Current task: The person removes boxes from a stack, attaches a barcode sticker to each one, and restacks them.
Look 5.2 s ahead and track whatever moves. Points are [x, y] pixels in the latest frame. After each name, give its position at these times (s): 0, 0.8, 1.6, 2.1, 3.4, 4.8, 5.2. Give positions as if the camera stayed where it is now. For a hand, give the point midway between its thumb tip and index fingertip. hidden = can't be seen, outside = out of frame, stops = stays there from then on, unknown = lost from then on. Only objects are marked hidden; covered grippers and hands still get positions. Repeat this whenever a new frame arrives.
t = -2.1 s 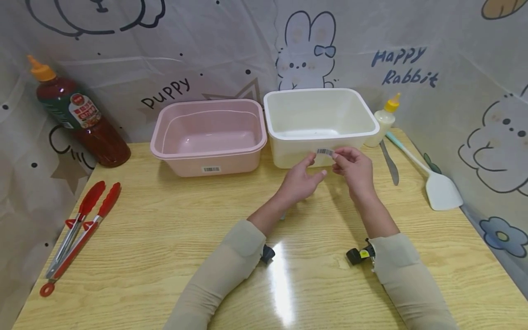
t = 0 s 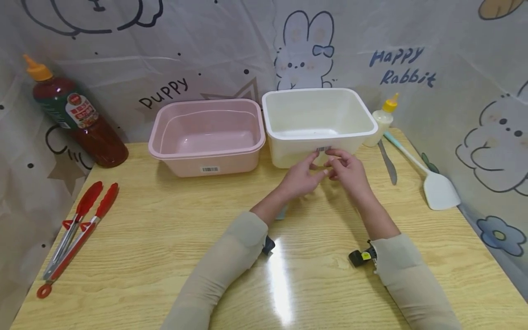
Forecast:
left hand: [321, 159] [320, 158] [321, 160] [321, 159] [184, 138] [165, 132] [168, 133]
right hand: [326, 154] [329, 151] [326, 153] [326, 153] [373, 131] [357, 107] [355, 109]

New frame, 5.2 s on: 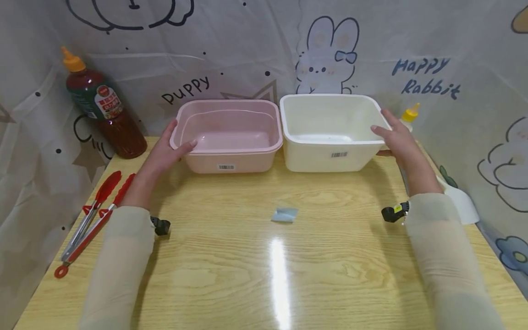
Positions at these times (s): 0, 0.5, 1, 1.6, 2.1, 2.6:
white plastic bin: [332, 132] [333, 132] [335, 130] [342, 122] [349, 104] [329, 90]
barcode sticker: [339, 155] [339, 155] [339, 155] [347, 145] [354, 126] [337, 112]
right hand: [374, 116] [379, 117] [382, 118] [390, 108] [403, 87] [379, 73]

